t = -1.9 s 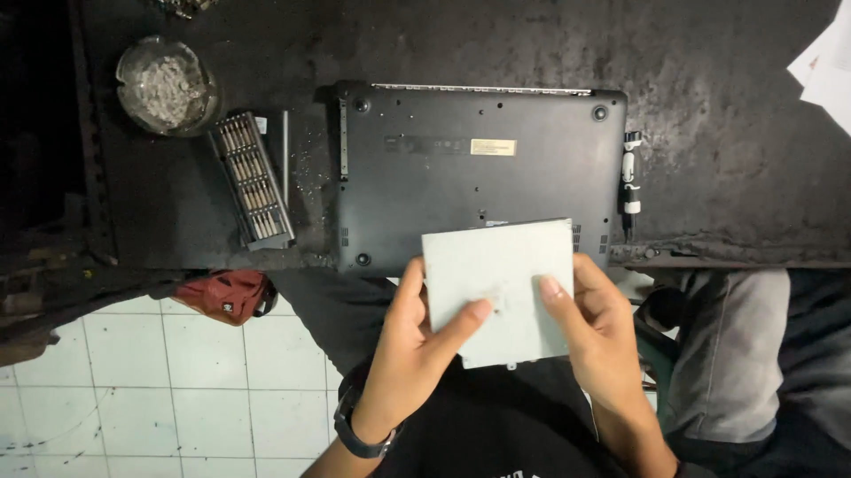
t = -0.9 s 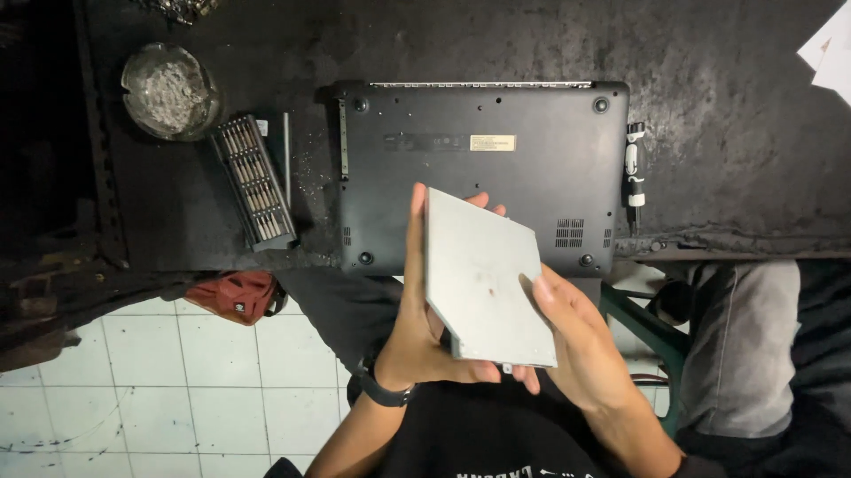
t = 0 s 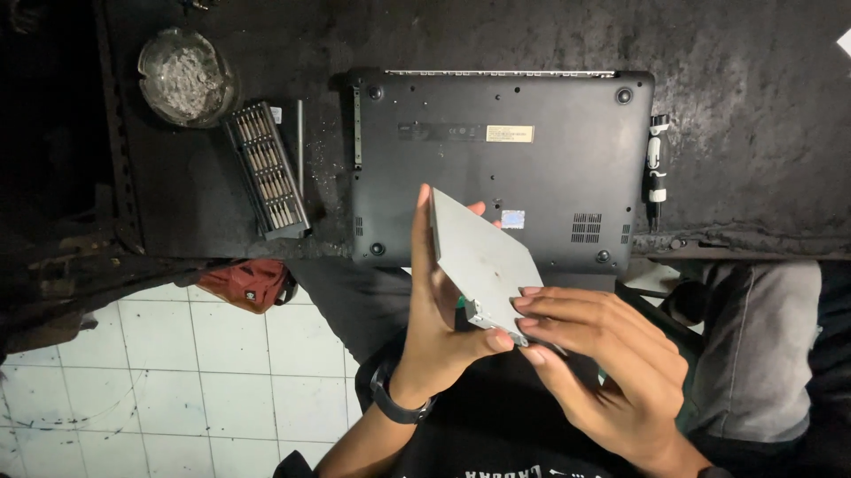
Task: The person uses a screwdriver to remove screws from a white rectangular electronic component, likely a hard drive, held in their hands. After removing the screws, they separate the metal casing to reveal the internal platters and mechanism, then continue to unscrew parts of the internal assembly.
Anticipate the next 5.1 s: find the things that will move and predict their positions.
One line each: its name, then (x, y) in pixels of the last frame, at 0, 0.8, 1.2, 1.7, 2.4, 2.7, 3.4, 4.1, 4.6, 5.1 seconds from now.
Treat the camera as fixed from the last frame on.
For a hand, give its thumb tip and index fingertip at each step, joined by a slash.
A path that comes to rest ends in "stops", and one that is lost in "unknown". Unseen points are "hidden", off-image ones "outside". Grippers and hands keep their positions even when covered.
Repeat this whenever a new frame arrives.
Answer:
slim silver optical drive: (484, 270) (479, 277) (479, 278) (504, 313) (498, 309) (506, 294) (537, 285) (541, 293) (546, 291) (525, 271)
flat metal drive cover: (487, 270) (482, 274) (481, 276) (508, 313) (498, 309) (506, 294) (537, 285) (541, 293) (546, 291) (531, 273)
left hand: (504, 343)/(423, 194) (474, 330)/(442, 196) (473, 334)/(439, 198) (500, 416)/(492, 222) (442, 356)/(494, 306) (474, 309)/(485, 290) (486, 315)/(478, 293) (487, 307)/(479, 304) (498, 314)/(488, 288) (497, 292)/(482, 280)
right hand: (522, 342)/(529, 328) (525, 359)/(502, 293) (523, 361)/(502, 297) (529, 322)/(523, 250) (542, 292)/(547, 266) (566, 281)/(558, 269) (577, 281)/(565, 261) (586, 289)/(574, 264) (591, 286)/(578, 274) (620, 249)/(606, 223)

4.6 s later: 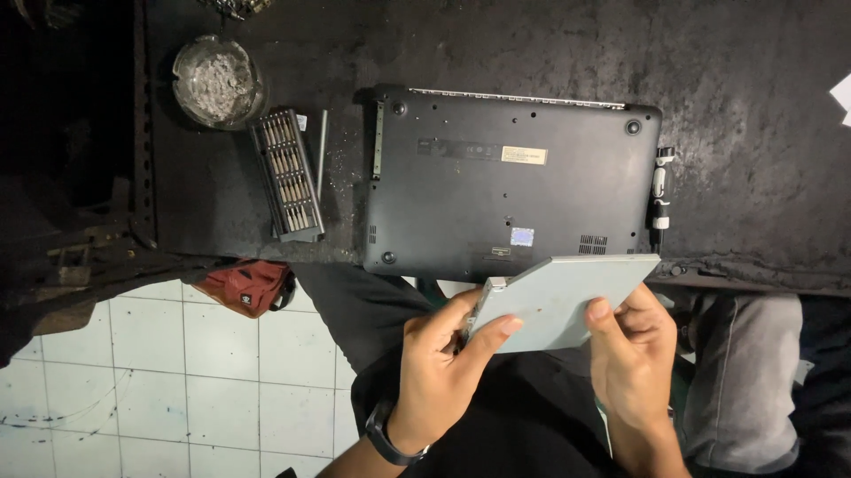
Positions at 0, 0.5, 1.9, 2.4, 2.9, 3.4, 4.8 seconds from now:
slim silver optical drive: (556, 304) (536, 284) (543, 267) (543, 266) (542, 265) (530, 264) (531, 261)
flat metal drive cover: (556, 304) (542, 287) hidden hidden hidden hidden hidden
black and white screwdriver: (661, 198) (661, 198) (723, 290) (683, 292) (677, 293) (623, 306) (625, 284)
small metal mounting bracket: hidden hidden (555, 275) (550, 274) (548, 274) (540, 270) (543, 262)
left hand: (512, 323)/(501, 299) (511, 302)/(495, 291) (531, 277)/(541, 257) (530, 275)/(534, 260) (530, 274)/(535, 258) (523, 272)/(533, 256) (529, 267)/(537, 248)
right hand: (598, 303)/(585, 291) (628, 269)/(614, 244) (709, 306)/outside (650, 284)/(770, 300) (665, 283)/(788, 303) (689, 351)/(613, 277) (587, 281)/(681, 297)

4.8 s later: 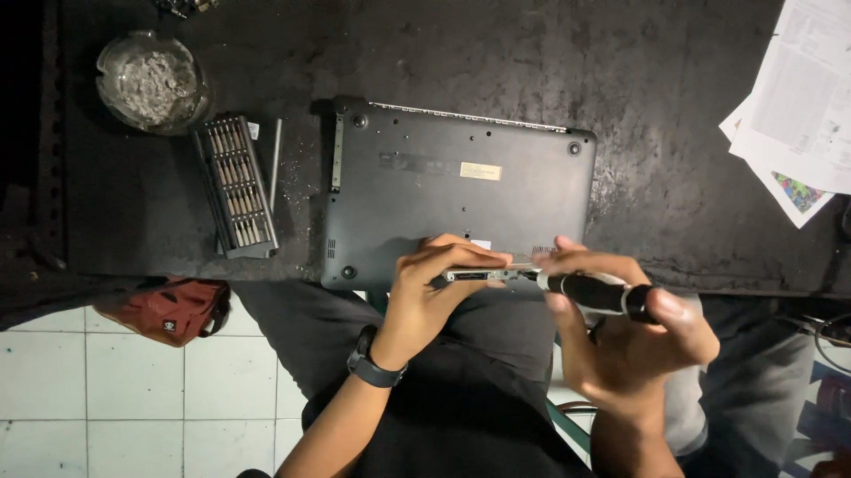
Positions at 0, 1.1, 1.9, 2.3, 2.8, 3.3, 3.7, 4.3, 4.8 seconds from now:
slim silver optical drive: (499, 274) (502, 269) (425, 256) (428, 256) (438, 257) (444, 255) (443, 257) (428, 278) (381, 238)
flat metal drive cover: hidden hidden (425, 256) (428, 256) (438, 257) (444, 255) (443, 260) (428, 278) (381, 238)
black and white screwdriver: (596, 292) (645, 265) (492, 116) (488, 129) (488, 135) (534, 140) (543, 128) (502, 138) (471, 118)
left hand: (496, 280)/(504, 261) (495, 277)/(502, 252) (439, 229)/(426, 223) (443, 233)/(418, 227) (458, 234)/(425, 209) (462, 235)/(431, 221) (430, 238)/(409, 245) (371, 217)/(407, 199) (311, 212)/(326, 187)
right hand: (557, 291)/(652, 302) (588, 277)/(738, 264) (472, 127)/(537, 91) (464, 142)/(532, 108) (471, 147)/(533, 117) (508, 147)/(587, 117) (529, 139)/(529, 97) (451, 177)/(454, 163) (433, 158)/(435, 146)

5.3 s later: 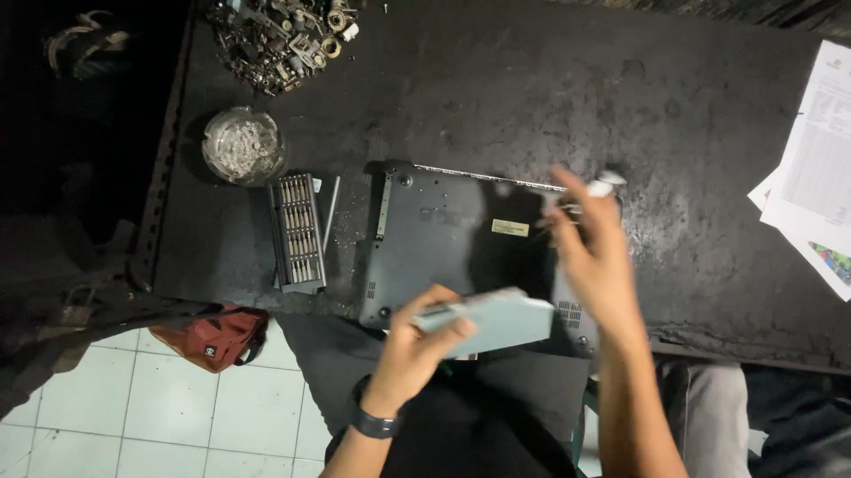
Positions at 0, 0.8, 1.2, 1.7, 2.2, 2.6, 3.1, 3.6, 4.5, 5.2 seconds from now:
slim silver optical drive: (489, 323) (564, 330) (565, 330) (565, 328) (566, 322) (570, 324) (567, 323) (568, 319) (570, 307) (546, 274)
flat metal drive cover: (489, 323) hidden hidden hidden hidden hidden hidden hidden hidden (546, 274)
black and white screwdriver: (589, 194) (693, 326) (692, 325) (687, 339) (652, 347) (646, 340) (646, 333) (650, 330) (695, 292) (639, 177)
small metal mounting bracket: hidden hidden hidden hidden (578, 324) (580, 328) (580, 327) (580, 321) (586, 306) hidden
left hand: (468, 325)/(460, 314) (570, 334)/(585, 313) (570, 332)/(585, 313) (569, 332)/(583, 315) (558, 321)/(576, 310) (563, 327)/(580, 311) (565, 329)/(580, 310) (565, 321)/(575, 311) (569, 313)/(580, 297) (549, 246)/(522, 231)
right hand: (555, 214)/(555, 170) (655, 325)/(769, 316) (657, 323)/(768, 316) (653, 324)/(757, 350) (726, 376)/(666, 375) (617, 342)/(696, 351) (619, 331)/(704, 340) (620, 330)/(720, 335) (650, 298)/(801, 286) (623, 184)/(690, 148)

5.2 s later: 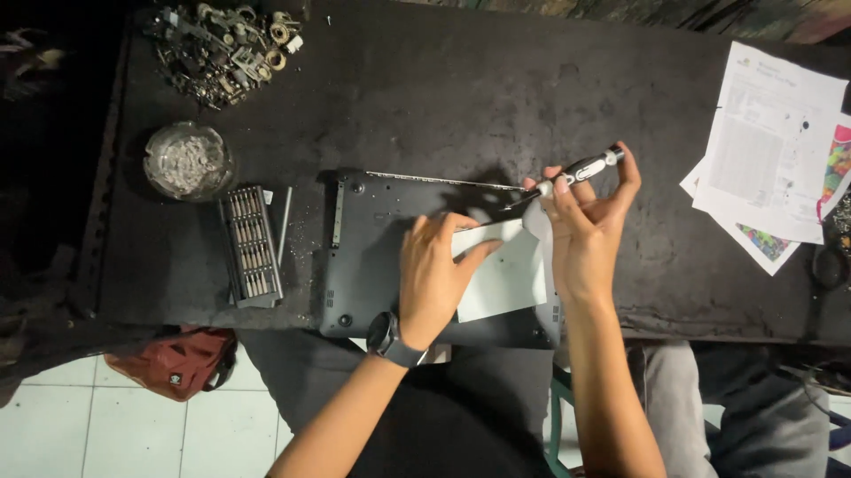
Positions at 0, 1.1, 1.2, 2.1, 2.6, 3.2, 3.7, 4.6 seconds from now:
slim silver optical drive: (500, 271) (501, 267) (501, 267) (501, 267) (501, 267) (499, 269) (518, 289) (479, 281)
flat metal drive cover: (500, 271) (501, 267) (501, 267) (501, 267) (501, 267) (499, 269) (518, 289) (479, 281)
black and white screwdriver: (574, 174) (573, 196) (575, 199) (578, 239) (594, 242) (584, 250) (612, 283) (540, 248)
left hand: (499, 244)/(474, 231) (472, 217)/(466, 197) (473, 216)/(474, 199) (388, 201)/(386, 197) (349, 196)/(353, 189) (467, 306)/(453, 264) (493, 298)/(472, 272) (461, 267)/(460, 245)
right hand: (560, 181)/(617, 145) (554, 205)/(609, 176) (556, 209)/(615, 177) (561, 245)/(625, 217) (575, 250)/(631, 226) (523, 274)/(554, 244) (537, 293)/(576, 293) (511, 269)/(520, 283)

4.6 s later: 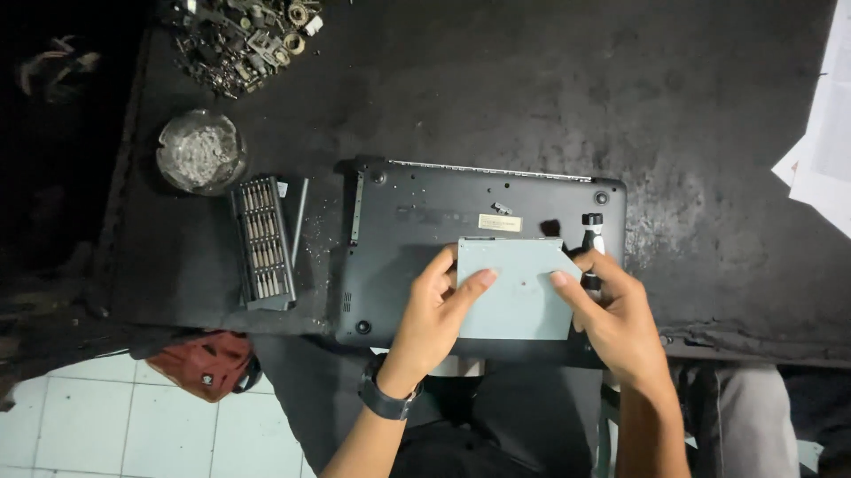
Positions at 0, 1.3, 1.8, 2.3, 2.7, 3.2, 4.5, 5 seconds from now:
slim silver optical drive: (516, 288) (515, 288) (510, 291) (493, 329) (489, 369) (503, 378) (500, 376) (495, 300)
flat metal drive cover: (516, 288) (515, 289) (510, 292) (493, 331) (489, 370) (503, 380) (591, 122) (594, 130)
black and white screwdriver: (592, 250) (597, 256) (598, 229) (581, 253) (561, 285) (594, 301) (668, 130) (718, 158)
left hand: (495, 271)/(493, 245) (506, 288)/(491, 250) (494, 287)/(483, 257) (418, 287)/(506, 263) (428, 351)/(489, 299) (441, 346)/(503, 310) (429, 357)/(449, 331) (486, 319)/(460, 262)
right hand: (555, 275)/(567, 292) (559, 269)/(563, 285) (523, 275)/(539, 232) (505, 306)/(529, 261) (493, 357)/(508, 295) (512, 369)/(537, 319) (645, 96)/(650, 118) (668, 163)/(663, 141)

